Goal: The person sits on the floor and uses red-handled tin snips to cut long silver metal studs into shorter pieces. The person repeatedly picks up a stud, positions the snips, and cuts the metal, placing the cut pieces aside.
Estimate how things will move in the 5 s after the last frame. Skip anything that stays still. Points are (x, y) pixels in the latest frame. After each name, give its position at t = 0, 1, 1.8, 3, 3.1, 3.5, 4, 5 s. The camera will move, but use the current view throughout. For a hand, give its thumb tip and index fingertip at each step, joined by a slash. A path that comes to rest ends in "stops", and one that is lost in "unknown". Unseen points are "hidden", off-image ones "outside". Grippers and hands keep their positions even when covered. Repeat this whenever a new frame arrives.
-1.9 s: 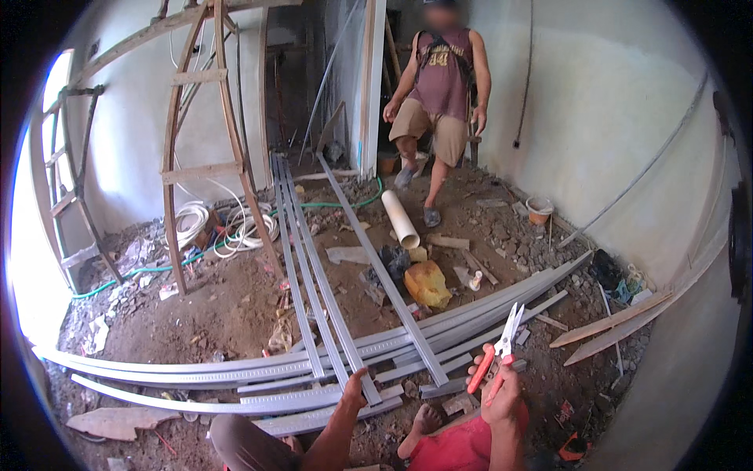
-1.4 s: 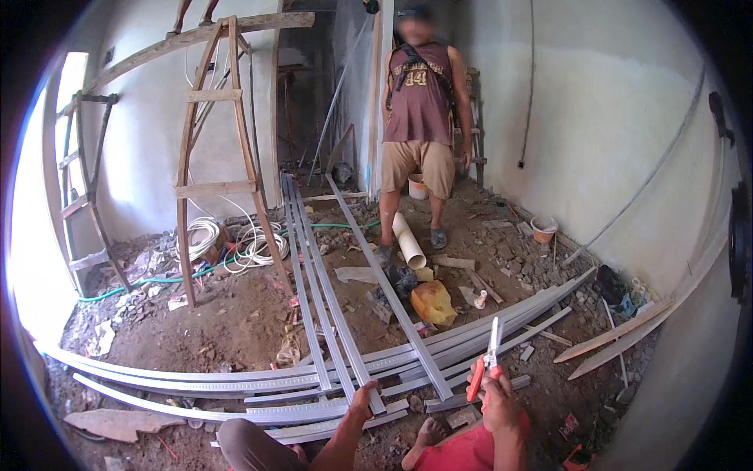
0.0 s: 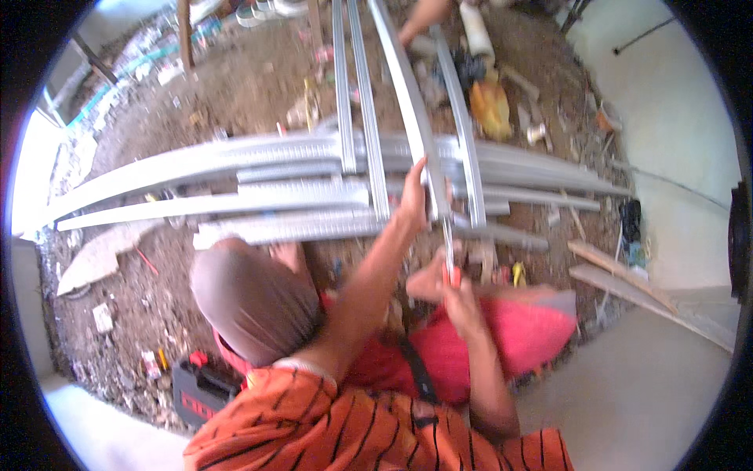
red-handled tin snips: (451, 261) (438, 257) (444, 243) (437, 242) (435, 244) (436, 240) (437, 239) (430, 238)
long silver metal stud: (406, 94) (413, 111) (412, 123) (414, 128) (413, 129) (414, 129) (414, 129) (410, 123)
right hand: (437, 282)/(432, 274) (431, 280)/(432, 272) (435, 271)/(437, 273) (427, 272)/(426, 270) (426, 270)/(424, 266) (427, 269)/(424, 263) (428, 267)/(426, 258) (421, 264)/(424, 268)

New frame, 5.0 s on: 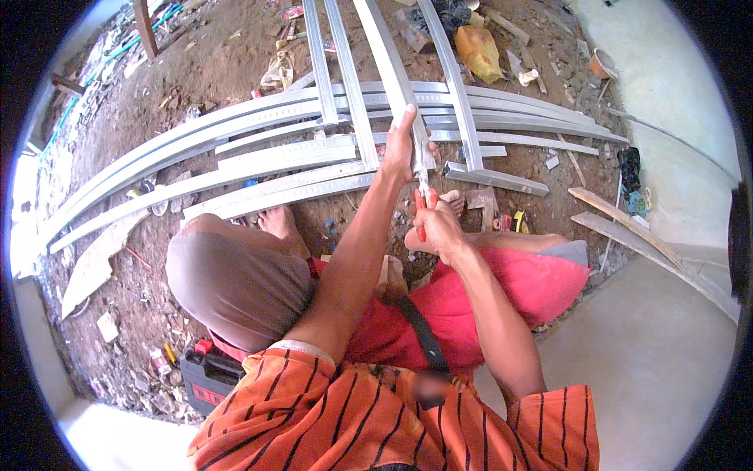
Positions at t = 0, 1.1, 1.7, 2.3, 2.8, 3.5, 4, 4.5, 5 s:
red-handled tin snips: (425, 188) (414, 185) (440, 180) (549, 152) (530, 148) (489, 117) (442, 188) (439, 169) (440, 170)
long silver metal stud: (391, 68) outside outside outside outside outside (404, 43) (393, 51) (391, 62)
left hand: (409, 106)/(422, 121) (378, 72)/(391, 88) (373, 52)/(387, 69) (360, 70)/(375, 81) (353, 75)/(370, 90) (365, 63)/(384, 78) (408, 73)/(430, 92) (400, 78)/(420, 98) (398, 79)/(416, 95)
right hand: (417, 217)/(421, 220) (398, 198)/(393, 203) (440, 200)/(424, 181) (545, 185)/(529, 154) (517, 171)/(513, 147) (477, 138)/(467, 123) (437, 218)/(431, 217) (436, 204)/(435, 205) (442, 205)/(443, 208)

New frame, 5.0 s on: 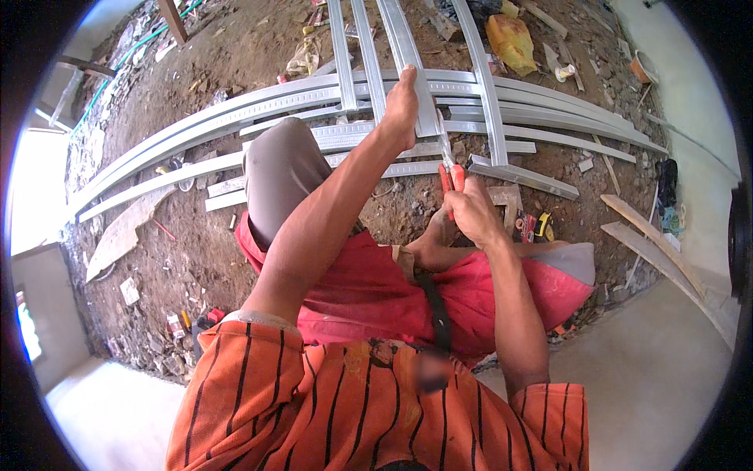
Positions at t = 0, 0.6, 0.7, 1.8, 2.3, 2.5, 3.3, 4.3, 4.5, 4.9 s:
red-handled tin snips: (449, 162) (444, 161) (443, 161) (433, 163) (436, 157) (432, 155) (437, 184) (429, 159) (426, 158) (427, 153)
long silver metal stud: (404, 49) (408, 54) (406, 53) (404, 45) (401, 36) (393, 28) (394, 15) (389, 26) (385, 23) (387, 19)
left hand: (410, 67)/(432, 84) (409, 69)/(433, 89) (409, 69)/(432, 89) (403, 71)/(430, 92) (403, 71)/(428, 91) (403, 75)/(429, 94) (395, 63)/(430, 79) (382, 64)/(420, 81) (380, 63)/(416, 78) (386, 66)/(420, 78)
right hand: (447, 200)/(450, 203) (438, 198)/(437, 201) (437, 198)/(435, 200) (418, 196)/(409, 190) (421, 187)/(414, 180) (422, 183)/(414, 176) (425, 218)/(420, 216) (422, 199)/(406, 177) (416, 198)/(402, 180) (416, 190)/(404, 176)

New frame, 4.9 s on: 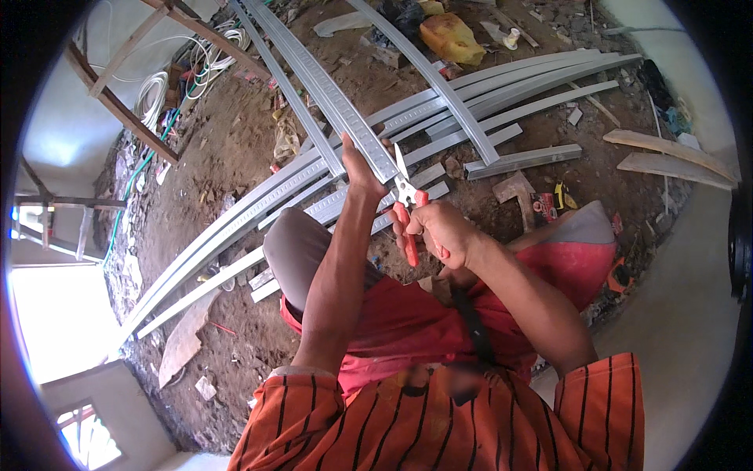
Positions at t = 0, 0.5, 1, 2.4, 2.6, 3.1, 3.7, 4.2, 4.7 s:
red-handled tin snips: (406, 193) (405, 189) (413, 240) (406, 205) (414, 201) (411, 204) (407, 200) (405, 196) (420, 161)
long silver metal stud: (324, 88) (325, 88) (317, 87) (318, 97) (325, 94) (328, 99) (328, 99) (328, 96) (301, 96)
left hand: (345, 129)/(378, 125) (341, 130)/(385, 123) (338, 120)/(365, 121) (332, 127)/(370, 110) (342, 128)/(378, 118) (343, 129)/(381, 116) (345, 130)/(383, 119) (345, 128)/(381, 119) (297, 126)/(342, 100)
right hand: (410, 229)/(396, 221) (406, 224)/(399, 219) (417, 269)/(405, 260) (408, 241)/(409, 237) (416, 237)/(416, 234) (413, 241)/(397, 228) (410, 236)/(394, 225) (408, 232)/(391, 222) (401, 200)/(409, 173)

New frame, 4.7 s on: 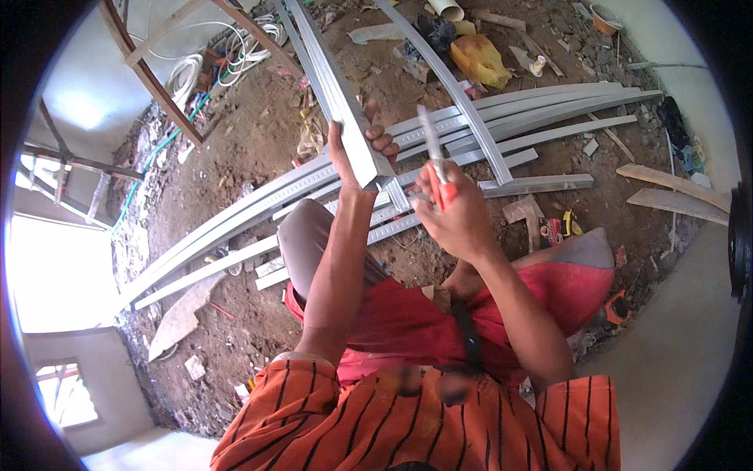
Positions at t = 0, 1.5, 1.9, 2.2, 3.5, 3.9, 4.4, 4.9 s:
red-handled tin snips: (439, 168) (464, 116) (402, 163) (397, 168) (421, 126) (424, 127) (423, 138) (397, 127)
long silver metal stud: (337, 94) (339, 65) (352, 62) (352, 63) (324, 50) (327, 47) (330, 47) (324, 37)
left hand: (329, 122)/(374, 104) (359, 116)/(379, 113) (392, 121)/(404, 123) (403, 142)/(401, 130) (325, 72)/(352, 80) (330, 72)/(350, 79) (332, 71)/(356, 80) (304, 65)/(345, 40)
right hand: (417, 202)/(427, 178) (444, 148)/(447, 129) (417, 179)/(414, 147) (414, 174)/(406, 152) (441, 144)/(438, 108) (446, 148)/(443, 109) (427, 143)/(433, 121) (393, 138)/(402, 102)

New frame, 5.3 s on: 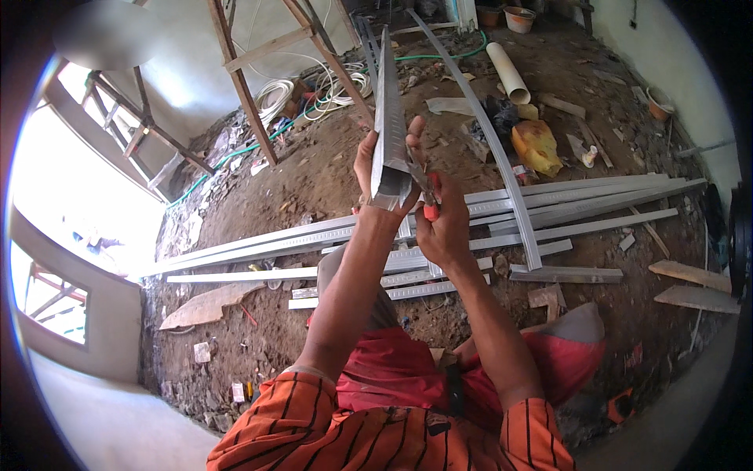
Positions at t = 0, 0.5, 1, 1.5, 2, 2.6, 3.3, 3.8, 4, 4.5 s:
red-handled tin snips: (427, 192) (450, 201) (448, 205) (445, 208) (439, 222) (467, 206) (475, 205) (440, 222) stops
long silver metal stud: (389, 112) (384, 113) (376, 112) (380, 113) (370, 118) (382, 131) (391, 142) (393, 139) (394, 136) (387, 128)
left hand: (372, 133)/(407, 116) (384, 131)/(419, 130) (374, 134)/(406, 139) (379, 133)/(408, 140) (371, 135)/(402, 143) (397, 163)/(420, 175) (403, 182)/(420, 183) (403, 179)/(416, 181) (402, 180)/(415, 184) (406, 186)/(416, 185)
right hand: (427, 204)/(435, 173) (434, 206)/(437, 190) (430, 209)/(433, 195) (427, 215)/(430, 211) (417, 235)/(422, 230) (453, 224)/(457, 202) (459, 222)/(464, 200) (448, 238)/(451, 210) (444, 237)/(447, 209) (445, 232)/(445, 203)

